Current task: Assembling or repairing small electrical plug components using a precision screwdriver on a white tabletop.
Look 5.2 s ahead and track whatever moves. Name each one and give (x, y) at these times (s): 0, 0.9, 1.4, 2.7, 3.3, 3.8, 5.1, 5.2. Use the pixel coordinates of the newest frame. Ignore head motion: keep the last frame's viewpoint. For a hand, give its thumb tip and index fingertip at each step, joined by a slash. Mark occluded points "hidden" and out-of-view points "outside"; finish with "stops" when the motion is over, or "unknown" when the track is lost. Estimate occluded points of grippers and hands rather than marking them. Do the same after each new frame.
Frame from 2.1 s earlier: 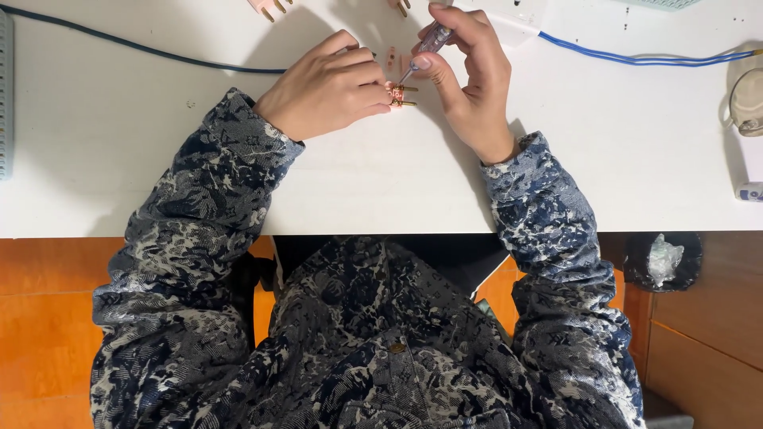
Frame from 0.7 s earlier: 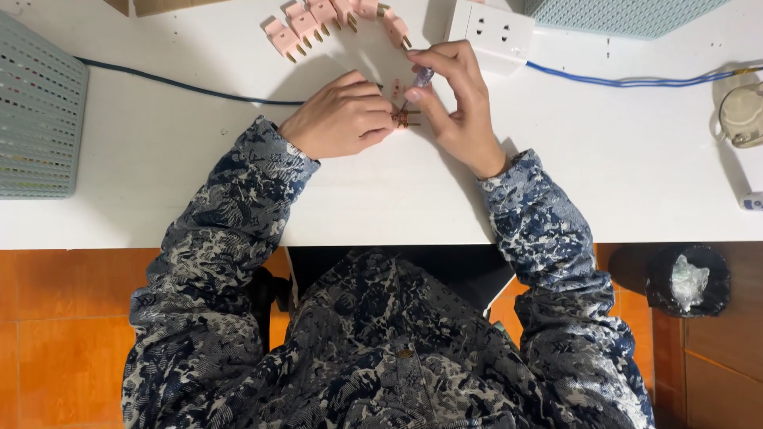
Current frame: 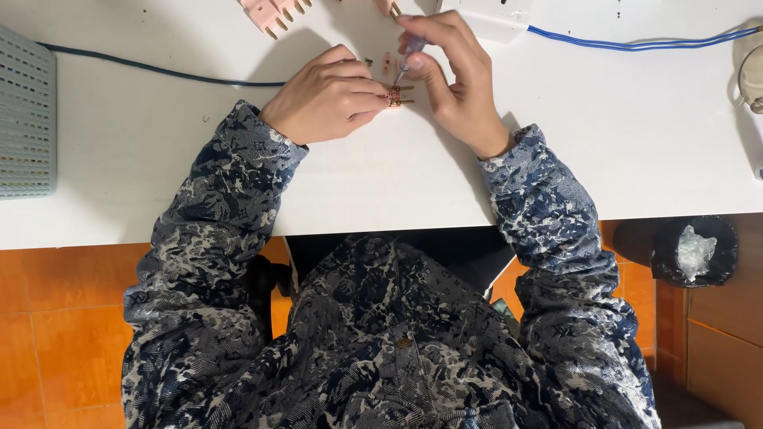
small clear-handled screwdriver: (410, 55) (409, 56) (412, 56) (409, 55) (410, 54) (418, 50) (405, 72) (404, 75)
right hand: (413, 52)/(403, 24) (420, 56)/(408, 20) (405, 60)/(406, 30) (404, 69)/(398, 22) (400, 68)/(401, 22) (411, 52)/(415, 19) (407, 75)/(390, 45) (392, 90)/(387, 53)

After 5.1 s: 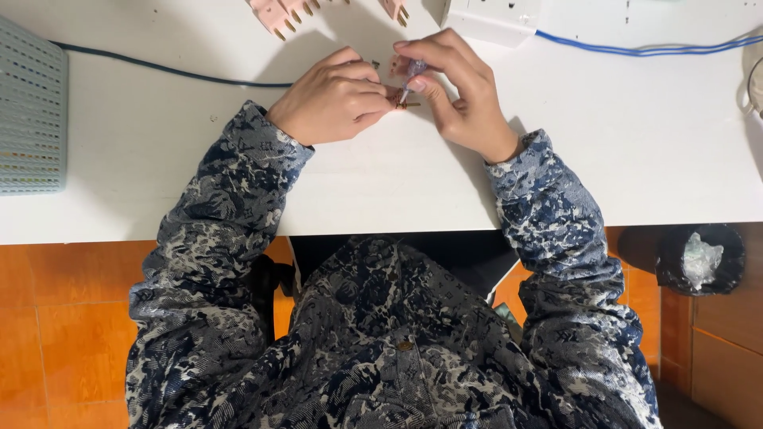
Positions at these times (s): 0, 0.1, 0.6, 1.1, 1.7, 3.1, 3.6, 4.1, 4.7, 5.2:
right hand: (415, 78)/(399, 49) (399, 93)/(395, 56) (420, 78)/(402, 55) (406, 93)/(398, 61) (406, 96)/(398, 59) (417, 87)/(399, 64) (410, 92)/(397, 74) (410, 91)/(394, 58) (421, 83)/(399, 50) (405, 91)/(394, 59)

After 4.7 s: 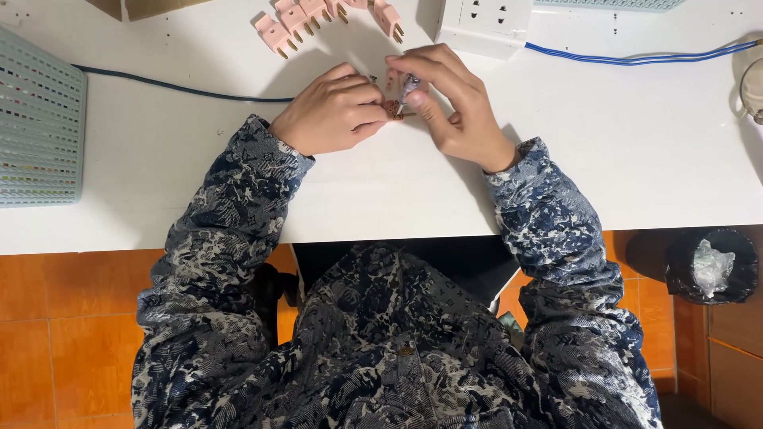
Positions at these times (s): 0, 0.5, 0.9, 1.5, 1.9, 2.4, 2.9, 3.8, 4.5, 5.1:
small clear-handled screwdriver: (408, 88) (406, 91) (409, 83) (421, 91) (420, 98) (429, 94) (422, 104) stops
left hand: (386, 112)/(383, 121) (384, 111)/(385, 120) (385, 113)/(389, 120) (387, 115)/(388, 119) (386, 117)/(378, 124) (380, 119)/(383, 108) stops
right hand: (412, 93)/(392, 64) (398, 102)/(387, 72) (412, 87)/(399, 61) (392, 102)/(398, 90) (398, 107)/(400, 100) (401, 110)/(407, 95) (391, 129)/(400, 104) stops

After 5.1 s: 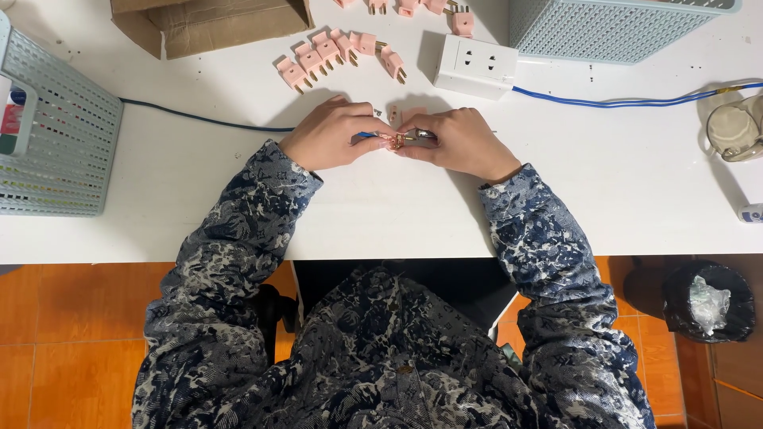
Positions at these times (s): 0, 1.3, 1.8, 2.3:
small clear-handled screwdriver: (423, 135) (420, 133) (425, 130) (432, 122)
left hand: (385, 144)/(389, 135) (387, 148)/(390, 129) (387, 145)/(390, 125) (380, 128)/(382, 109)
right hand: (396, 154)/(401, 134) (395, 138)/(399, 130) (403, 136)/(408, 131) (408, 134)/(409, 121)

